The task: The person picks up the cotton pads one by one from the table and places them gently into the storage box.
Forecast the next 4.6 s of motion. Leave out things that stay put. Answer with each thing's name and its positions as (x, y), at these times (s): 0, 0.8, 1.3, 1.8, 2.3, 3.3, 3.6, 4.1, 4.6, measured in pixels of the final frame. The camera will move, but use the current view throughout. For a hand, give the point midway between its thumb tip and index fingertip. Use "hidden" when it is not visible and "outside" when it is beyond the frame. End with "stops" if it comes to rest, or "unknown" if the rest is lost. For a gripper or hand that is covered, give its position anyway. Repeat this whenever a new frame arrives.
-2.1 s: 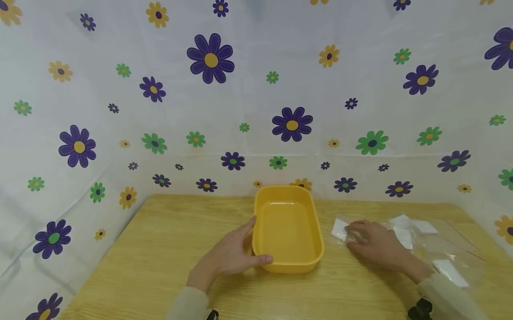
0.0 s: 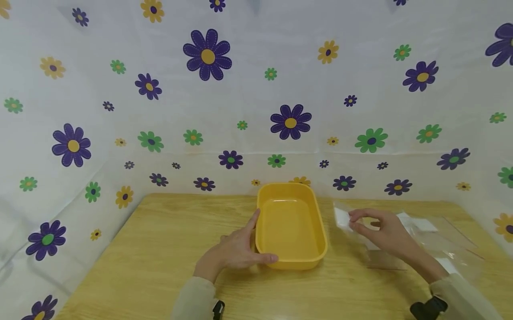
white cotton pad in clear zip bag: (344, 220) (308, 215) (298, 216) (291, 223) (298, 237) stops
right hand: (348, 221) (315, 218) (306, 220) (296, 222) (302, 219) (342, 225) (352, 230) (364, 235) (371, 238)

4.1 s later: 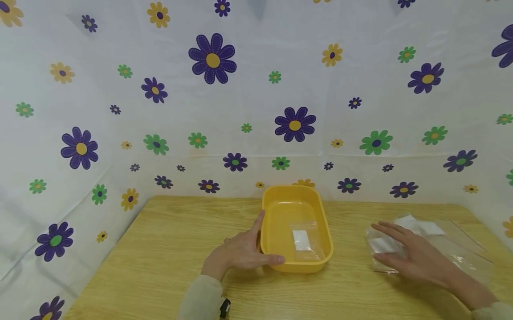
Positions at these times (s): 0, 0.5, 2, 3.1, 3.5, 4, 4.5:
white cotton pad in clear zip bag: (384, 245) (384, 245) (379, 245) (369, 235) (361, 226) (340, 220) (322, 214)
right hand: (369, 238) (377, 241) (379, 249) (370, 237) (364, 230) (344, 224) (326, 218)

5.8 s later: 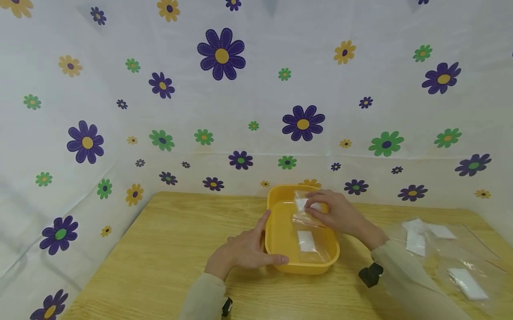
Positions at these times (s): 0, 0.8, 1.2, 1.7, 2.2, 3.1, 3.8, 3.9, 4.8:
right hand: (307, 210) (306, 206) (309, 205) (320, 206) (333, 209) (364, 213) (399, 216) (406, 217) (446, 225)

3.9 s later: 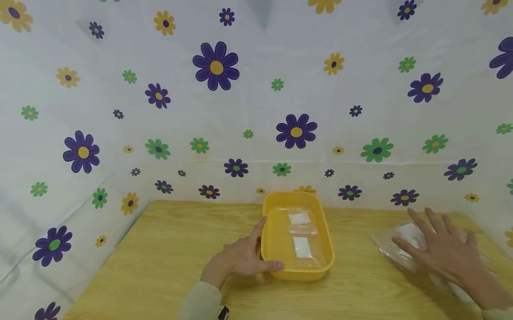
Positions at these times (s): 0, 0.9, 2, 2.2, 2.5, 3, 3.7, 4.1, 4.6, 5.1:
white cotton pad in clear zip bag: (434, 235) (434, 235) (431, 236) (429, 237) (429, 236) (429, 236) (428, 237) (429, 235) (422, 227) (405, 224)
right hand: (398, 221) (438, 228) (430, 237) (428, 239) (428, 238) (426, 236) (425, 237) (427, 233) (419, 226) (404, 224)

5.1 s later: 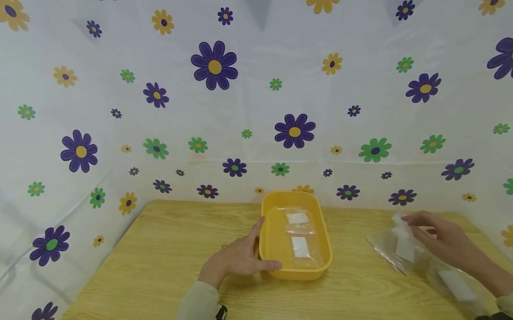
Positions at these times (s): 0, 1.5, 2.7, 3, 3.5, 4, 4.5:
white cotton pad in clear zip bag: (402, 224) (339, 216) (289, 223) (283, 232) (280, 239) stops
right hand: (402, 223) (344, 219) (294, 226) (290, 230) (308, 223) (339, 221) (363, 225)

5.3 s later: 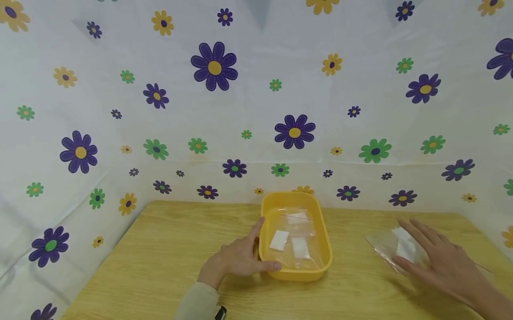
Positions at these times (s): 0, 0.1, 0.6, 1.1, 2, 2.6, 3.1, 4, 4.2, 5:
white cotton pad in clear zip bag: (406, 249) (406, 249) (406, 249) (400, 246) (397, 240) (395, 236) (386, 228) (347, 216) (333, 213) (299, 206)
right hand: (393, 236) (395, 237) (395, 244) (386, 243) (395, 248) (394, 242) (387, 234) (351, 223) (338, 220) (302, 210)

